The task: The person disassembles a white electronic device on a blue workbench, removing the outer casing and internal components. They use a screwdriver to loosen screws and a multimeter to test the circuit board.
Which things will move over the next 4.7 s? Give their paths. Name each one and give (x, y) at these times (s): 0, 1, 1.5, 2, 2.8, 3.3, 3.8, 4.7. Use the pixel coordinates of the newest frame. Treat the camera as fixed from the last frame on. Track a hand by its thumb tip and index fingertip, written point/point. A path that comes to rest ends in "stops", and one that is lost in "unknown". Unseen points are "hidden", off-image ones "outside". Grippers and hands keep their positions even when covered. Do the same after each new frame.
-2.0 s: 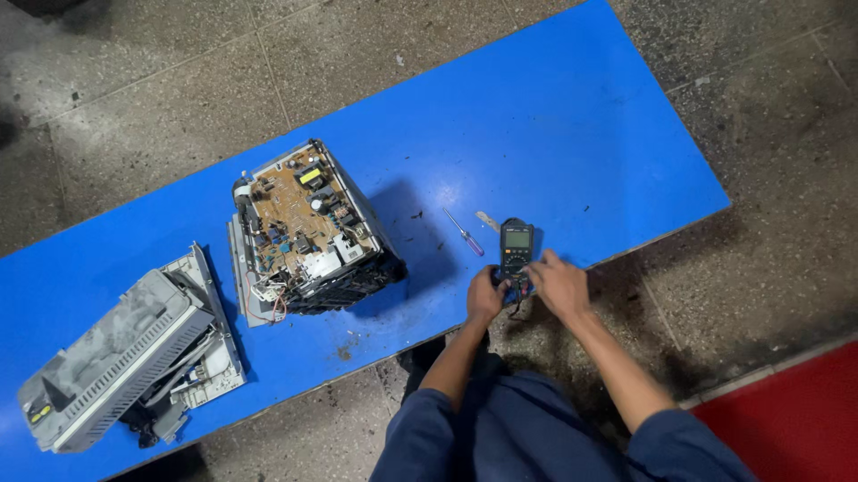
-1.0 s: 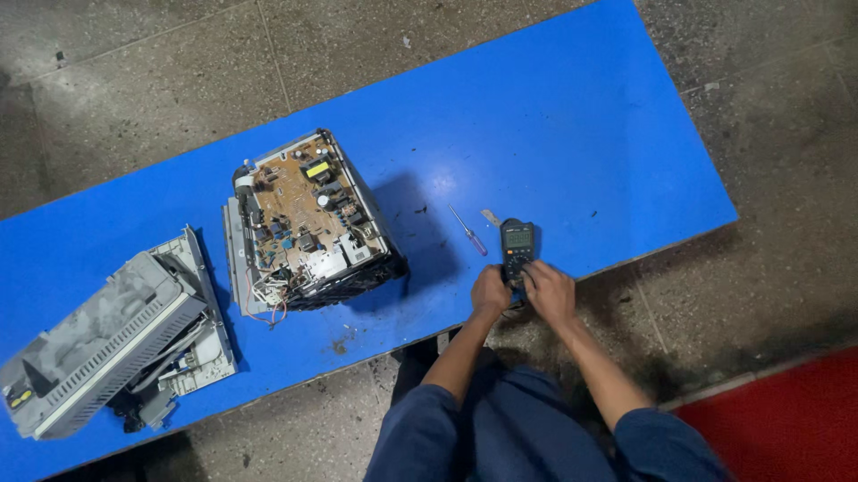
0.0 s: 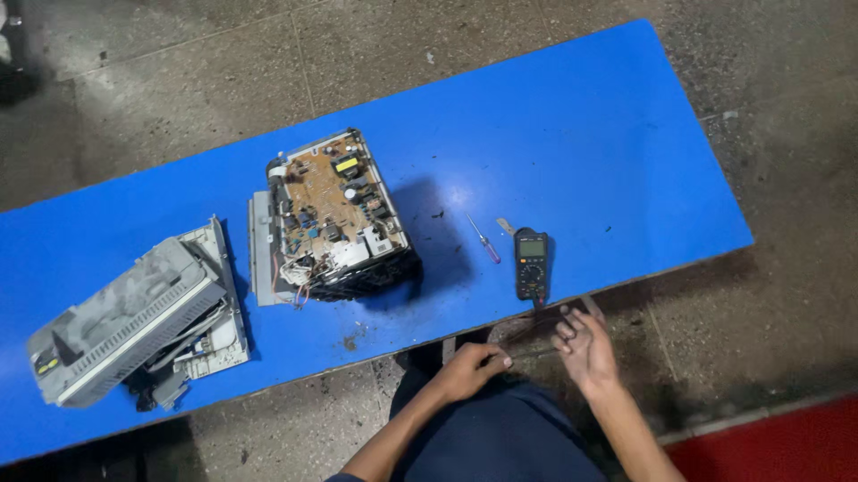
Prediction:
red and black test probes: hidden (422, 353) (424, 313) (377, 276) (412, 294) (396, 310) (401, 297) (412, 278)
white wire connector: (294, 277) (294, 277) (305, 262) (270, 274) (362, 322) (350, 328) (351, 325) (353, 317)
left hand: (508, 364)/(508, 364) (383, 367)/(387, 353) (287, 269)/(286, 248) (256, 270)/(258, 259) (349, 329)/(315, 323) (340, 327)/(303, 330) (340, 327)/(306, 328) (339, 320)/(344, 304)
right hand: (577, 315)/(582, 294) (434, 388)/(429, 371) (402, 326)/(402, 312) (350, 295)/(352, 283) (386, 310)/(391, 302) (361, 321)/(372, 310) (373, 314)/(376, 307) (391, 298)/(392, 289)

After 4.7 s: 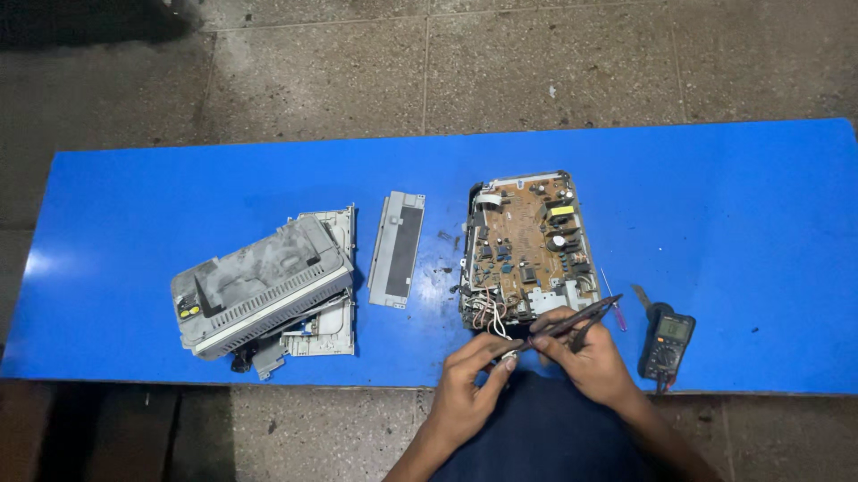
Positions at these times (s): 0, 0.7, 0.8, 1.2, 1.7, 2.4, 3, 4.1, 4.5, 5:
red and black test probes: (563, 325) (564, 362) (568, 361) (571, 364) (568, 370) (564, 364) (554, 357) (541, 358) (541, 362) (525, 360)
white wire connector: (508, 355) (500, 360) (502, 361) (503, 361) (503, 361) (503, 359) (498, 360) (471, 360) (472, 358) (457, 349)
left hand: (511, 361)/(517, 346) (492, 358)/(506, 352) (493, 359)/(507, 353) (495, 359)/(510, 354) (496, 359)/(511, 354) (494, 356)/(510, 351) (494, 363)/(504, 351) (473, 374)/(479, 354) (496, 369)/(499, 352) (483, 362)/(484, 353)
right hand: (538, 341)/(536, 331) (564, 374)/(566, 356) (564, 365)/(573, 355) (569, 366)/(579, 355) (573, 372)/(590, 361) (566, 376)/(583, 371) (553, 360)/(568, 354) (535, 365)/(526, 360) (534, 369)/(523, 363) (555, 412)/(540, 384)

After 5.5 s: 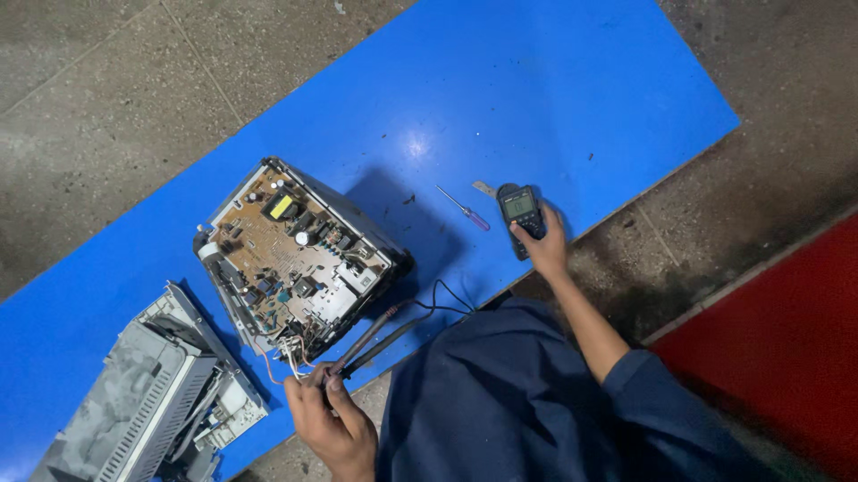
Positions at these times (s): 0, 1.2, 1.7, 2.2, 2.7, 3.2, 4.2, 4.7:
red and black test probes: (369, 344) (366, 342) (364, 346) (360, 343) (369, 344) (387, 327) (385, 329) (411, 309)
white wire connector: (303, 380) (303, 378) (306, 377) (307, 375) (321, 369) (344, 369) (346, 366) (348, 362)
left hand: (330, 376)/(327, 366) (326, 375)/(327, 366) (323, 378)/(328, 364) (328, 377)/(334, 362) (346, 381)/(341, 357) (344, 380)/(341, 367) (343, 376)/(347, 361) (347, 369)/(353, 358)
right hand: (511, 226)/(538, 199) (488, 267)/(497, 262) (366, 359)/(355, 356) (358, 360)/(352, 347) (354, 363)/(351, 355) (372, 340)/(364, 338) (371, 345)/(364, 342) (396, 330)/(391, 320)

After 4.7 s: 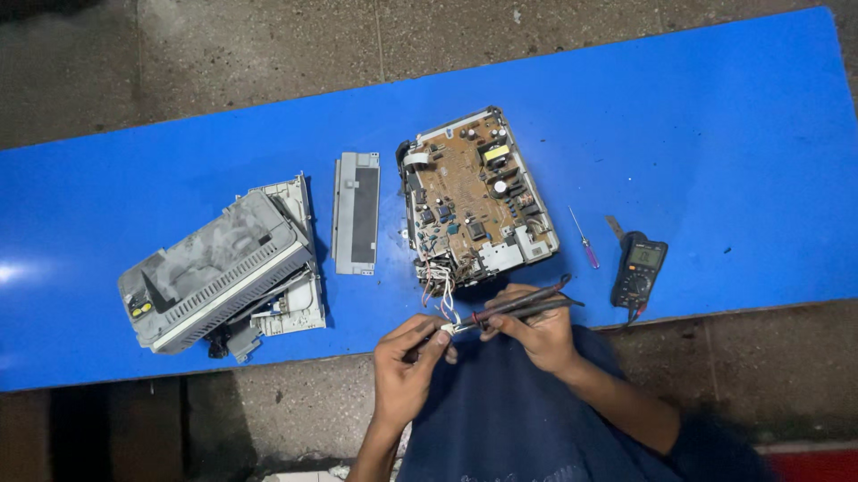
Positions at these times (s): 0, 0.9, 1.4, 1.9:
white wire connector: (448, 329) (461, 323) (466, 318) (466, 305)
left hand: (446, 335)/(453, 327) (460, 335)/(459, 314) (461, 322)/(458, 309) (462, 310)/(458, 297)
right hand: (494, 320)/(492, 309) (520, 299)/(507, 286) (521, 294)/(508, 294) (523, 302)/(514, 297)

